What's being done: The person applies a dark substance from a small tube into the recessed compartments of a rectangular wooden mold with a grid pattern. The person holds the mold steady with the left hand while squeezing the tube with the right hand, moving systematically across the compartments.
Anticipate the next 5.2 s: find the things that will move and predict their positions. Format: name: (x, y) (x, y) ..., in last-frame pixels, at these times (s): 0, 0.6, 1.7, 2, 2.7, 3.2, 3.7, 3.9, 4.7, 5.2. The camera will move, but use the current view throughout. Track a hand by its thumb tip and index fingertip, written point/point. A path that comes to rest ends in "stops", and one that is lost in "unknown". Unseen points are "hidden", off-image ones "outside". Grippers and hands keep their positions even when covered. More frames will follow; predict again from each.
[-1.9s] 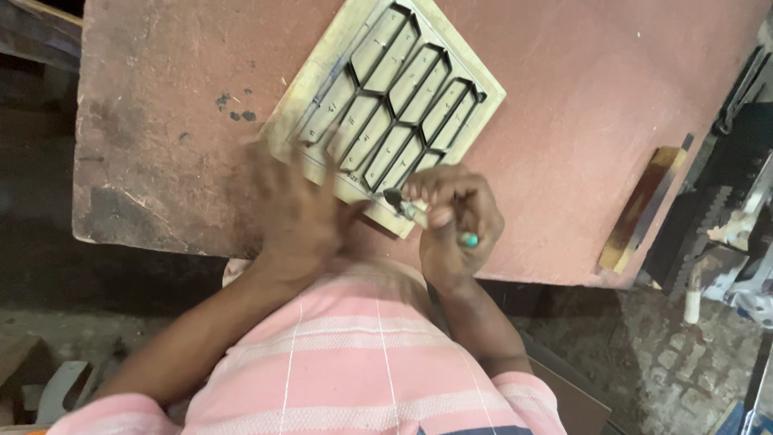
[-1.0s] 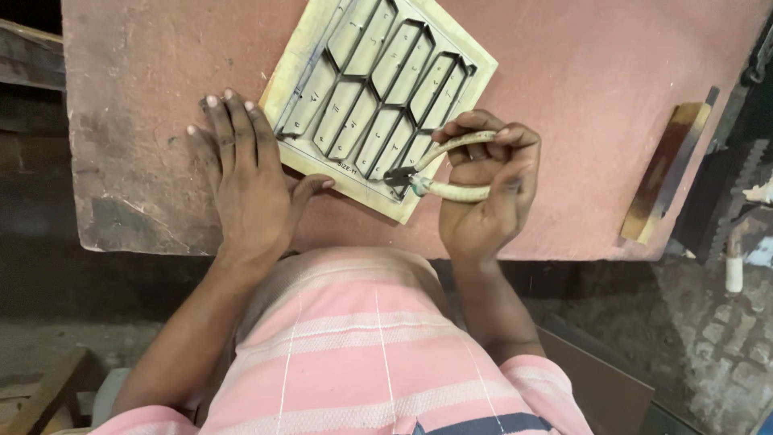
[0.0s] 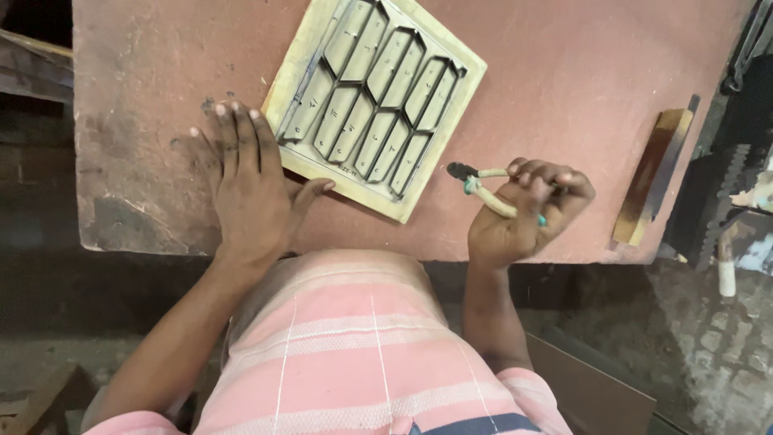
square wooden die board with metal grid: (374, 97) (375, 95) (375, 97) (374, 93) (377, 92) (358, 85) (367, 83) stops
pliers with cream handles: (489, 190) (496, 177) (436, 179) (507, 167) (467, 182) (361, 153) (401, 152) (392, 156) (390, 154) (447, 155)
left hand: (332, 186)/(255, 118) (332, 208)/(274, 147) (332, 199)/(275, 147) (338, 195)/(275, 136) (309, 107)/(297, 54) (297, 103)/(293, 47) (342, 180)/(336, 147) (347, 178)/(339, 148) (347, 174)/(344, 145) (341, 168)/(342, 140)
right hand: (542, 187)/(564, 183) (524, 177)/(545, 159) (466, 181)/(472, 147) (504, 179)/(597, 139) (553, 198)/(532, 178) (378, 125)/(387, 117) (486, 141)/(460, 135) (472, 154)/(448, 148) (471, 162)/(444, 147) (545, 150)/(515, 140)

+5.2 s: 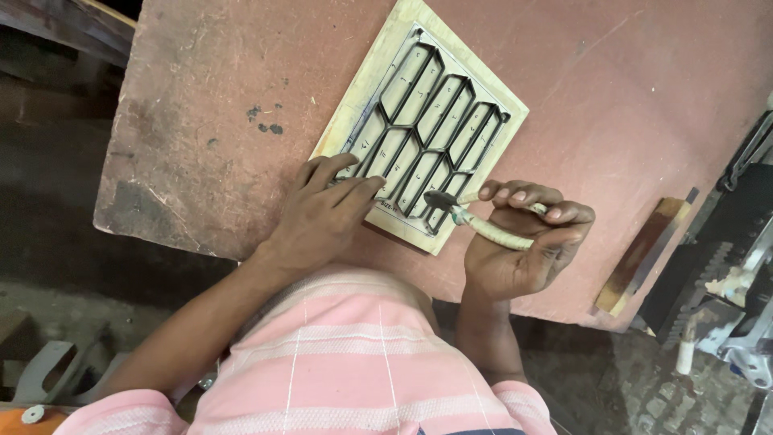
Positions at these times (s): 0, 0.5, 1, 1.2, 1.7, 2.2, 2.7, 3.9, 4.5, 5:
pliers with cream handles: (481, 217) (483, 237) (464, 233) (446, 225) (424, 209) (403, 201) (389, 193) (417, 208) (413, 200) (407, 200)
left hand: (372, 203)/(380, 178) (361, 204)/(378, 163) (373, 211)/(382, 181) (373, 212)/(384, 181) (352, 211)/(342, 163) (348, 208)/(334, 158) (352, 208)/(335, 160) (374, 206)/(372, 183) stops
right hand: (572, 236)/(547, 220) (561, 250)/(537, 233) (543, 250)/(516, 231) (515, 241)/(486, 220) (505, 223)/(471, 180) (467, 192)/(434, 155) (441, 149)/(413, 146) (486, 235)/(450, 200) (478, 224)/(440, 192) (474, 215)/(439, 181)

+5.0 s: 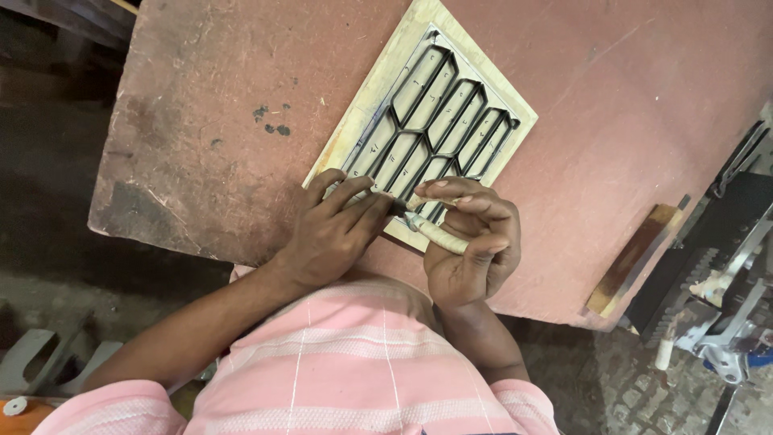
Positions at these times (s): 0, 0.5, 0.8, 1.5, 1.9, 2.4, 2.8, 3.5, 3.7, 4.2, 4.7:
pliers with cream handles: (432, 222) (428, 223) (418, 234) (453, 225) (439, 237) (460, 249) (430, 241) (423, 231) (423, 227) (415, 241) (438, 197)
left hand: (387, 217)/(386, 194) (387, 216)/(384, 190) (364, 217)/(330, 154) (360, 222)/(329, 151) (362, 222)/(330, 154) (382, 231)/(381, 183) (381, 219)/(380, 196) (381, 215)/(378, 192) (381, 214)/(379, 191) (364, 220)/(332, 149) (359, 217)/(329, 147)
right hand: (504, 244)/(466, 203) (471, 204)/(448, 189) (421, 245)/(430, 242) (546, 229)/(511, 206) (515, 250)/(492, 229) (544, 275)/(517, 247) (498, 263)/(464, 232) (491, 250)/(460, 212) (490, 230)/(456, 185) (439, 238)/(443, 244) (502, 153)/(488, 145)

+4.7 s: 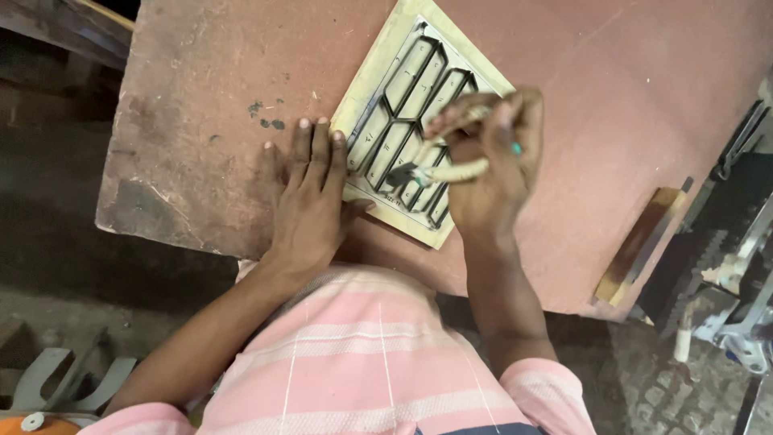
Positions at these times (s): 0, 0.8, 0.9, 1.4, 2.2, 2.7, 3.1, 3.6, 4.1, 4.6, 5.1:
pliers with cream handles: (441, 164) (417, 244) (442, 223) (437, 205) (431, 199) (418, 196) (464, 177) (441, 211) (465, 220) (429, 226) (458, 226)
left hand: (367, 202)/(335, 134) (385, 212)/(396, 185) (391, 212)/(396, 184) (393, 206)/(392, 182) (392, 204)/(392, 175) (368, 200)/(337, 124) (373, 204)/(333, 126) (375, 206)/(335, 130) (375, 205)/(335, 131) (377, 208)/(333, 129) (371, 205)/(336, 133)
right hand: (499, 114)/(486, 111) (451, 279)/(452, 251) (497, 255)/(487, 227) (502, 216)/(472, 194) (483, 201)/(454, 169) (434, 171)/(438, 199) (553, 146)/(526, 140) (520, 210)/(495, 199) (546, 240)/(524, 217) (501, 241)/(474, 216) (543, 229)/(527, 195)

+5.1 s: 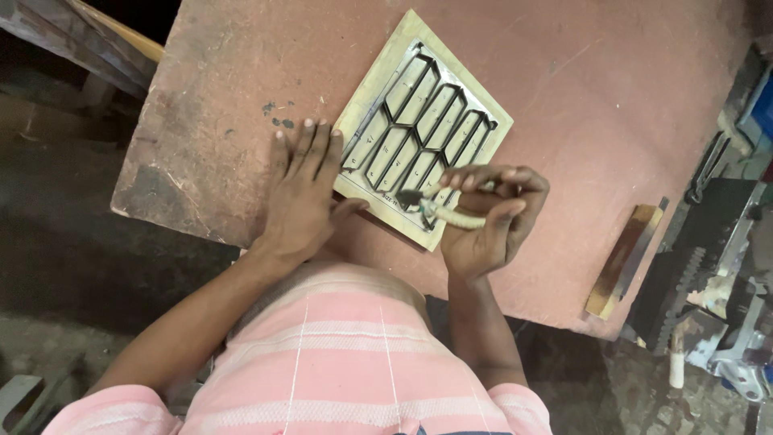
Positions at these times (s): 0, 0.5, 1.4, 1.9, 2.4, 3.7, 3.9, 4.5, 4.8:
square wooden die board with metal grid: (418, 133) (424, 125) (416, 145) (400, 157) (395, 145) (333, 199) (323, 205) (370, 224) (401, 220)
pliers with cream handles: (447, 208) (468, 225) (453, 221) (515, 259) (487, 276) (503, 252) (511, 254) (543, 230) (536, 250)
left hand: (365, 203)/(334, 134) (351, 188)/(346, 145) (352, 208)/(348, 166) (380, 234)/(366, 190) (421, 242)/(400, 170) (263, 242)/(286, 243) (251, 264)/(242, 228) (307, 252)/(291, 185) (336, 207)/(344, 151)
right hand: (522, 205)/(508, 178) (537, 238)/(519, 221) (503, 195)/(498, 186) (561, 250)/(571, 243) (503, 263)/(510, 259) (533, 230)/(541, 226) (544, 230)/(554, 229) (528, 205)/(533, 205) (481, 272)/(514, 248)

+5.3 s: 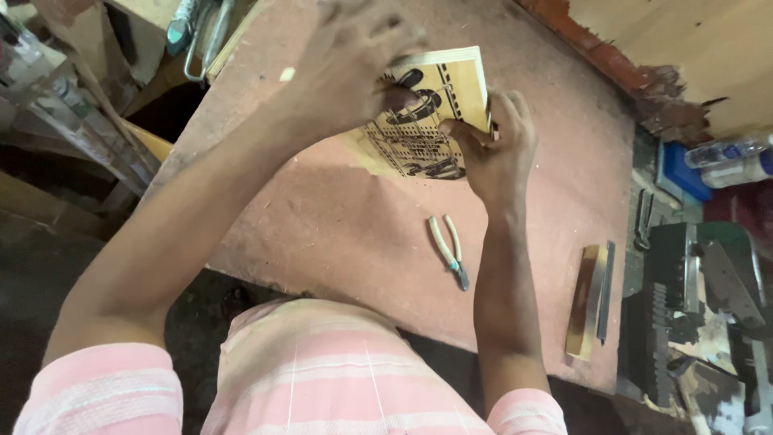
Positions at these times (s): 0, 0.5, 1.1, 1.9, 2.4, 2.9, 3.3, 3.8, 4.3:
square wooden die board with metal grid: (405, 115) (411, 105) (406, 115) (343, 157) (343, 175) (354, 189) (354, 198) (360, 212) (351, 179)
pliers with cream handles: (449, 250) (449, 250) (449, 250) (449, 250) (454, 245) (344, 167) (323, 169) (333, 134) (465, 225)
left hand: (416, 94)/(421, 32) (444, 69)/(432, 35) (432, 77)/(421, 48) (284, 139)/(299, 139) (277, 183)/(265, 146) (333, 275)/(307, 216) (337, 286)/(310, 225) (343, 292)/(319, 233) (302, 251)/(292, 189)
right hand: (440, 122)/(469, 98) (455, 89)/(476, 78) (444, 100)/(465, 95) (366, 248)/(368, 232) (446, 226)/(458, 211) (372, 130)/(360, 143) (342, 135)/(344, 143) (348, 87)/(359, 102) (520, 197)/(508, 206)

